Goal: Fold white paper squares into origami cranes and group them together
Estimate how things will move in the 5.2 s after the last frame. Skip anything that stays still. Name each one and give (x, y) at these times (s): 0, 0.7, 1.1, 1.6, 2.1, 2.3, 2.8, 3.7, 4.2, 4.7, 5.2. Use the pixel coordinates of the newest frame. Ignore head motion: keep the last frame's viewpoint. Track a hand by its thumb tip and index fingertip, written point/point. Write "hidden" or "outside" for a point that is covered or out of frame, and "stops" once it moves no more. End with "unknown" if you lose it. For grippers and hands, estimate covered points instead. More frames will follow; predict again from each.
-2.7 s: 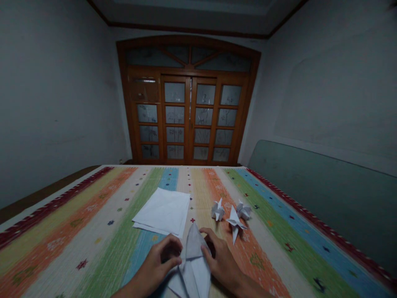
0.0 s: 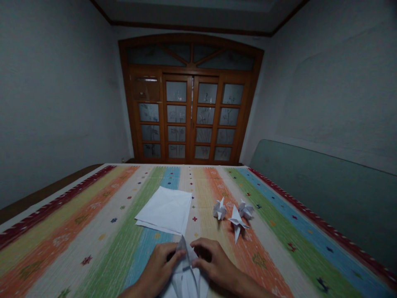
left hand: (188, 248)/(186, 266) (180, 261)/(178, 265) (179, 266)/(181, 267) (179, 262)/(181, 262) (179, 261)/(186, 258) (179, 269)/(184, 260) (176, 272)/(184, 255) (172, 271)/(180, 273) (177, 279)/(183, 283) (178, 287)/(185, 291) outside
right hand: (192, 265)/(188, 252) (197, 271)/(191, 257) (200, 270)/(192, 252) (198, 267)/(192, 258) (197, 266)/(191, 261) (196, 265)/(189, 259) (195, 265)/(190, 264) (201, 279)/(192, 274) (199, 279)/(195, 281) (199, 297)/(188, 297) outside

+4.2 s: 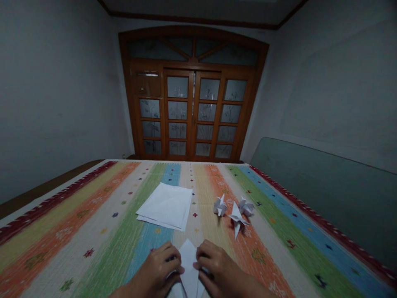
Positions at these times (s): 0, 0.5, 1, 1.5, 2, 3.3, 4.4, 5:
left hand: (177, 272)/(183, 276) (178, 279)/(185, 284) (175, 296)/(185, 291) (171, 280)/(183, 280) (172, 277)/(182, 276) (176, 273)/(189, 243) (170, 292)/(184, 254) (172, 279)/(179, 276)
right hand: (198, 272)/(195, 274) (199, 290)/(188, 289) outside outside/(195, 296) outside/(192, 294) (192, 285)/(184, 276) (191, 289)/(192, 285) outside

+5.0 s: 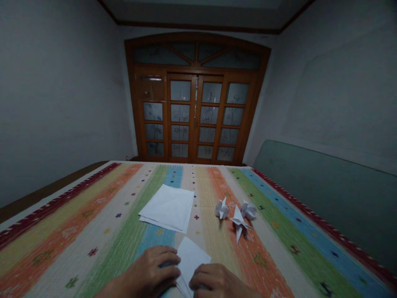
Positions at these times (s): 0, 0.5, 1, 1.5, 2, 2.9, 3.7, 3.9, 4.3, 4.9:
partly folded white origami paper: (189, 267) (188, 266) (186, 266) (186, 258) (181, 261) (188, 270) (187, 264) (186, 264) (187, 264) (190, 263)
left hand: (173, 281)/(180, 279) (176, 276)/(183, 281) (167, 267)/(184, 257) (174, 249)/(176, 235) (173, 253)/(179, 244) (184, 284)/(191, 263) (177, 251)/(184, 245) (177, 250)/(185, 240) (175, 254)/(184, 238) (178, 248)/(183, 235)
right hand: outside outside (201, 285)/(195, 283) (205, 248)/(207, 254) (200, 273)/(190, 260) (198, 263)/(194, 263) (199, 254)/(193, 253) (198, 255)/(191, 249) (198, 254)/(191, 241) (201, 253)/(191, 247)

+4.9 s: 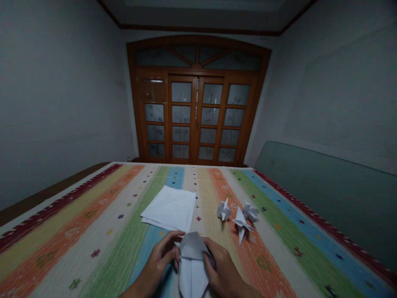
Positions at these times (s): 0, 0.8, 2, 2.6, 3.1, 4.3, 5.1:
partly folded white origami paper: (192, 265) (194, 268) (194, 274) (196, 273) (197, 270) (193, 267) (192, 269)
left hand: (181, 249)/(186, 236) (183, 269)/(187, 261) (189, 273)/(189, 269) (184, 273)/(190, 262) (187, 264)/(191, 255) (181, 259)/(184, 259) (181, 262)/(185, 263)
right hand: (203, 255)/(194, 249) (203, 260)/(193, 251) (194, 266)/(192, 271) (196, 264)/(195, 272) (196, 271)/(194, 262) (204, 256)/(199, 247) (197, 273)/(196, 269)

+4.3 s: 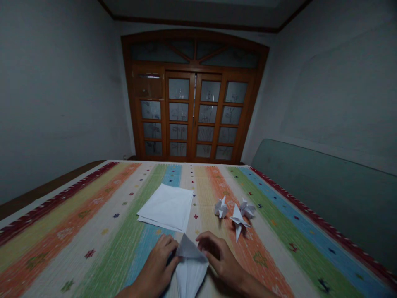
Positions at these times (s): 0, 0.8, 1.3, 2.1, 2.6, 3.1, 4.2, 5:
left hand: (178, 257)/(181, 257) (178, 260)/(182, 261) (179, 261)/(181, 260) (183, 263)/(183, 267) (179, 264)/(182, 267) (182, 261)/(184, 263) (186, 264)/(185, 259) (181, 255)/(182, 255)
right hand: (201, 253)/(196, 245) (194, 270)/(193, 266) (196, 273)/(196, 265) (196, 267)/(193, 269) (196, 265)/(194, 267) (196, 262)/(196, 265) (199, 259)/(194, 256) (197, 273)/(190, 276)

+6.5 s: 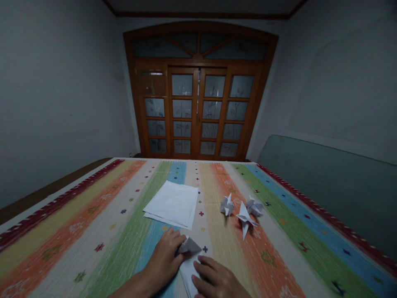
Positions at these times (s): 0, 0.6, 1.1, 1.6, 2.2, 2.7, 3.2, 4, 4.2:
left hand: (183, 254)/(187, 248) (177, 255)/(188, 255) (179, 259)/(189, 258) (179, 262)/(190, 262) (171, 276)/(190, 272) (170, 275)/(188, 270) (169, 269)/(185, 268) (168, 278)/(191, 271) (167, 276)/(189, 273)

